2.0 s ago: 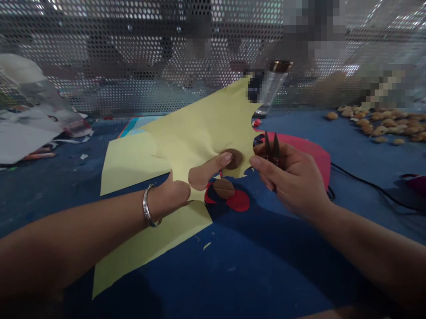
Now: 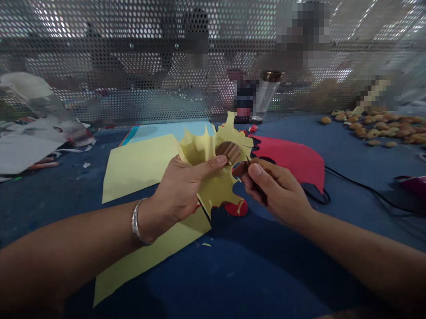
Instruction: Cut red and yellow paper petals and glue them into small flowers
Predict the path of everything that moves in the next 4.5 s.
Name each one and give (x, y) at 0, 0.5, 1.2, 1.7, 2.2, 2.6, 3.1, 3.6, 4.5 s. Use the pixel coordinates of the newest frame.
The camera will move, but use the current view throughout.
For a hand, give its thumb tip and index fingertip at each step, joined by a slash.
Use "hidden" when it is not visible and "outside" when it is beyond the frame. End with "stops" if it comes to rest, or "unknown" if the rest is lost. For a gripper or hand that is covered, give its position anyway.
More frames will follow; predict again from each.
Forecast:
yellow paper sheet with scalloped edges: (209, 153) (213, 163) (212, 162) (212, 161) (212, 160) (213, 162) (214, 164) (215, 165) (216, 169)
small metal thread snips: (252, 166) (252, 166) (251, 165) (250, 164) (250, 168) (250, 168) (251, 170) (251, 170) (257, 184)
brown cardboard circle: (229, 153) (234, 163) (233, 165) (231, 166) (232, 168) (233, 170) (235, 174) (235, 178) (238, 179)
left hand: (240, 158)/(227, 150) (242, 165)/(233, 161) (242, 166)/(235, 158) (238, 166)/(234, 159) (239, 170)/(232, 160) (241, 172)/(232, 162) (244, 176)/(230, 158) (243, 179)/(232, 162) (250, 183)/(236, 167)
right hand: (249, 164)/(242, 183) (248, 164)/(239, 184) (248, 164)/(244, 187) (246, 165)/(244, 186) (245, 166)/(245, 187) (243, 167)/(246, 188) (243, 169)/(247, 190) (244, 171)/(253, 191) (241, 167)/(237, 189)

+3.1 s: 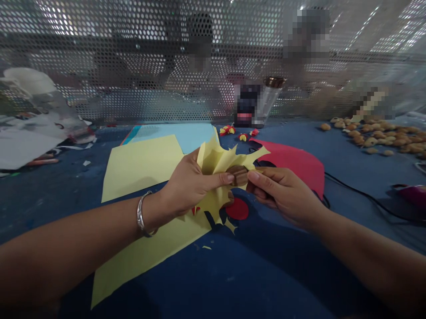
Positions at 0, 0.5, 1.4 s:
small metal thread snips: (254, 173) (254, 173) (260, 187)
left hand: (248, 180)/(233, 160) (247, 182)/(234, 164) (253, 186)/(239, 169)
right hand: (246, 172)/(249, 193) (247, 174)/(254, 195) (245, 170)/(239, 192)

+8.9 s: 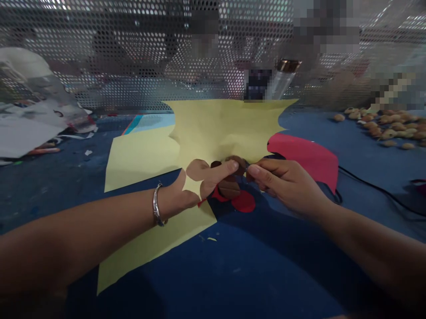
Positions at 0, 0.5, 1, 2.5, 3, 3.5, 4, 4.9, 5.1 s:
yellow paper sheet with scalloped edges: (223, 131) (226, 129) (229, 126) (227, 121) (231, 114) (242, 122) (255, 121) (288, 143) (292, 141)
brown cardboard circle: (236, 165) (235, 165) (235, 165) (231, 162) (226, 157) (232, 162) (238, 167) stops
right hand: (247, 167)/(252, 185) (242, 167)/(252, 186) (246, 166)/(258, 189) (251, 168)/(248, 182) (255, 165)/(248, 182) (254, 166)/(256, 185) (254, 168)/(249, 184) stops

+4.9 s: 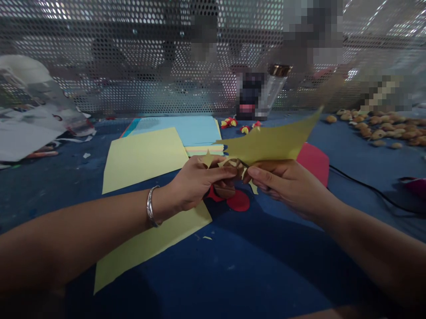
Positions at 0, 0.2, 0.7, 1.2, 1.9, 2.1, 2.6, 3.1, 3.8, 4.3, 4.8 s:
yellow paper sheet with scalloped edges: (276, 144) (279, 142) (283, 163) (277, 140) (277, 148) (278, 155) (277, 160) (274, 153) (265, 145) (237, 145) (237, 145)
small metal thread snips: (248, 167) (249, 167) (249, 169) (249, 170) (247, 170) (247, 171) (247, 173) (251, 174) (262, 168) (249, 168) (249, 167)
brown cardboard circle: (232, 168) (233, 167) (231, 165) (231, 168) (231, 168) (231, 168) (231, 169) (224, 164) (237, 167) (229, 162) (235, 170)
left hand: (242, 172)/(237, 173) (247, 171)/(237, 176) (247, 174)/(232, 178) (244, 173)/(239, 173) (238, 174)/(238, 175) (235, 175)/(234, 179) (234, 177)/(236, 183) (243, 168)/(231, 173) (248, 169)/(237, 174) (237, 162)/(232, 166) (247, 168)/(238, 175)
right hand: (248, 169)/(249, 187) (247, 169)/(247, 185) (247, 171)/(247, 182) (247, 171)/(255, 190) (246, 171)/(253, 189) (246, 172)/(252, 188) (245, 175)/(241, 186) (241, 182)/(247, 187) (242, 171)/(254, 182) (248, 170)/(253, 189) (246, 169)/(258, 189)

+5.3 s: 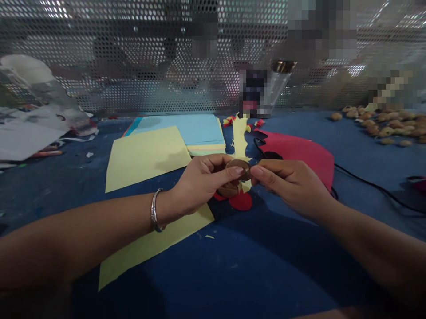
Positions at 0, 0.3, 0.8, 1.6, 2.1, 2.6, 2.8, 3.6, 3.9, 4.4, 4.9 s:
yellow paper sheet with scalloped edges: (240, 144) (240, 144) (240, 144) (240, 144) (240, 144) (240, 144) (240, 144) (232, 164) (234, 161) (225, 146) (225, 146)
small metal thread snips: (253, 166) (253, 167) (254, 169) (264, 176) (263, 177) (263, 178) (264, 177) (250, 170) (254, 169) (256, 171) (254, 172)
brown cardboard circle: (238, 170) (238, 170) (239, 170) (237, 174) (237, 178) (238, 181) (237, 181) (225, 162) (222, 162) (215, 147) (233, 169)
left hand: (253, 169)/(244, 176) (252, 170)/(242, 174) (256, 172)/(244, 178) (249, 183)/(244, 181) (249, 186)/(243, 187) (247, 189)/(244, 189) (243, 189)/(241, 190) (232, 163)/(227, 169) (226, 163)/(224, 167) (223, 150)/(220, 152) (241, 170)/(230, 182)
right hand: (249, 170)/(257, 190) (249, 169)/(262, 190) (249, 171)/(261, 191) (248, 176)/(259, 191) (247, 179)/(258, 192) (247, 180)/(256, 193) (247, 180)/(258, 193) (244, 177)/(247, 175) (243, 173)/(251, 174) (245, 175)/(253, 176) (249, 177)/(255, 175)

